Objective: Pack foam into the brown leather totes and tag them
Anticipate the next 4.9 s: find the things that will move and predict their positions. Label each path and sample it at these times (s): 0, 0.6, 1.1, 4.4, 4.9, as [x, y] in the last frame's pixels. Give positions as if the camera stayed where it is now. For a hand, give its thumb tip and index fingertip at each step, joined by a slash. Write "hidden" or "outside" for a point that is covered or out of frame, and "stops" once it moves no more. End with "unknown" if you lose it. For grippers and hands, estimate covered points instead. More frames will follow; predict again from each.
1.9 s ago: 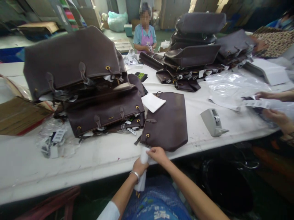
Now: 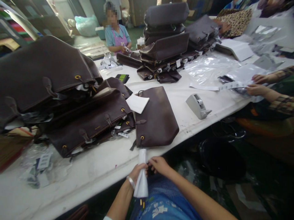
rolled white foam wrap: [142, 174] [146, 170] [146, 168] hidden hidden
left hand: [147, 165]/[147, 168] [149, 162]/[148, 164] [148, 159]/[147, 163] unknown
right hand: [148, 161]/[148, 165] [149, 188]/[147, 183] [149, 194]/[148, 181] [211, 115]/[209, 116] [211, 115]/[210, 117]

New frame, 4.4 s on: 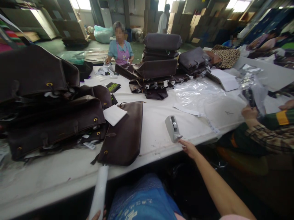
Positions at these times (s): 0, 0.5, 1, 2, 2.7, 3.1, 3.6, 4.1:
rolled white foam wrap: hidden hidden [89, 211] outside outside outside outside outside
right hand: [180, 141]/[179, 141] [180, 141]/[180, 143] [171, 152]/[171, 154] [94, 210]/[98, 217] outside [98, 217]/[97, 217] [101, 212]/[99, 208] [97, 211]/[98, 201]

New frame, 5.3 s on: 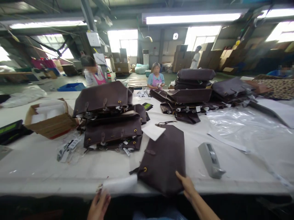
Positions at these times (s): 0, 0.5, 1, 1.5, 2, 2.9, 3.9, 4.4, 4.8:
brown leather tote: [164, 159] [169, 163] [163, 150] [163, 145] [171, 143] [166, 144] [168, 139] [167, 139] [166, 141]
rolled white foam wrap: [119, 185] [143, 157] [143, 157] [143, 157] [143, 157] [117, 173] [109, 188] [120, 174] [123, 165]
flat white foam sheets: [153, 131] [160, 136] [175, 127] [186, 149] stops
left hand: [108, 192]/[105, 189] [153, 154]/[147, 153] [164, 140]/[160, 137] [168, 150]/[169, 148] [135, 183]/[140, 185] [109, 182]/[98, 185] [100, 192]/[100, 188] [122, 174]/[103, 181] [125, 168]/[107, 175]

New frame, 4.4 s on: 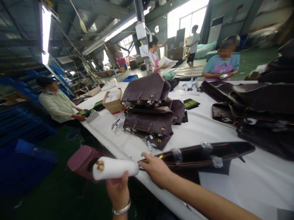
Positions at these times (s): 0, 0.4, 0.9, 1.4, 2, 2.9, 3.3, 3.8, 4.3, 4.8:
brown leather tote: [195, 160] [194, 161] [195, 160] [196, 161] [198, 159] [194, 161] [190, 162] [193, 162] [181, 161] [174, 158]
rolled white foam wrap: [116, 169] [120, 163] [112, 166] [119, 165] [143, 157] [123, 151] [139, 178] [139, 178] [139, 178] [139, 175]
left hand: [125, 167]/[113, 162] [129, 164]/[116, 160] [113, 165]/[109, 160] [130, 165]/[115, 158] [152, 167]/[139, 152] [123, 149]/[120, 145] [138, 156]/[137, 156] [158, 158]/[166, 152] [136, 160]/[138, 160] [133, 171]/[143, 175]
right hand: [147, 168]/[140, 165] [144, 169]/[141, 165] [146, 171]/[138, 167] [144, 172]/[142, 168] [174, 178]/[165, 170] [167, 173]/[162, 163] [167, 170]/[161, 161] [169, 170]/[162, 162] [168, 167]/[164, 166] [165, 164]/[160, 161]

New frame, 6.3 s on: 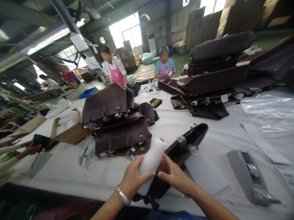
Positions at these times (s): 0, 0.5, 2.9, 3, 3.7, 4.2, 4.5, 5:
brown leather tote: [177, 160] [174, 163] [166, 157] [167, 157] [168, 158] [166, 159] [163, 163] [165, 161]
rolled white foam wrap: [151, 166] [156, 163] hidden hidden [146, 173] [146, 172] [146, 172] [143, 161]
left hand: [154, 172]/[149, 155] [146, 176]/[145, 172] [150, 176]/[152, 180] [152, 174]/[154, 178] [144, 187]/[138, 164] [143, 183]/[136, 163] [144, 185]/[140, 163] [138, 167]/[139, 155]
right hand: [158, 175]/[155, 154] [160, 165]/[157, 156] [160, 172]/[157, 172] [161, 173]/[157, 172] [151, 186]/[147, 184] unknown

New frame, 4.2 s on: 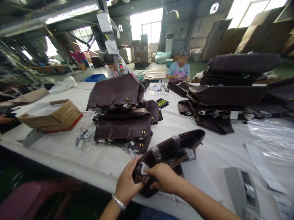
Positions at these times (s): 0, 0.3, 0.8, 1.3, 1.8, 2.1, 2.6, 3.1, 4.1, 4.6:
brown leather tote: [169, 160] [166, 163] [167, 162] [193, 131] [187, 149] [179, 148] [185, 151] [187, 151] stops
rolled white foam wrap: [146, 168] [146, 167] [146, 156] hidden hidden hidden hidden hidden hidden hidden
left hand: [142, 178]/[139, 156] [142, 179]/[142, 158] [139, 161]/[142, 150] [181, 167]/[181, 157] [205, 183]/[191, 169] [189, 187]/[184, 192] [209, 206]/[210, 213] [211, 210]/[210, 215] outside [215, 219]/outside

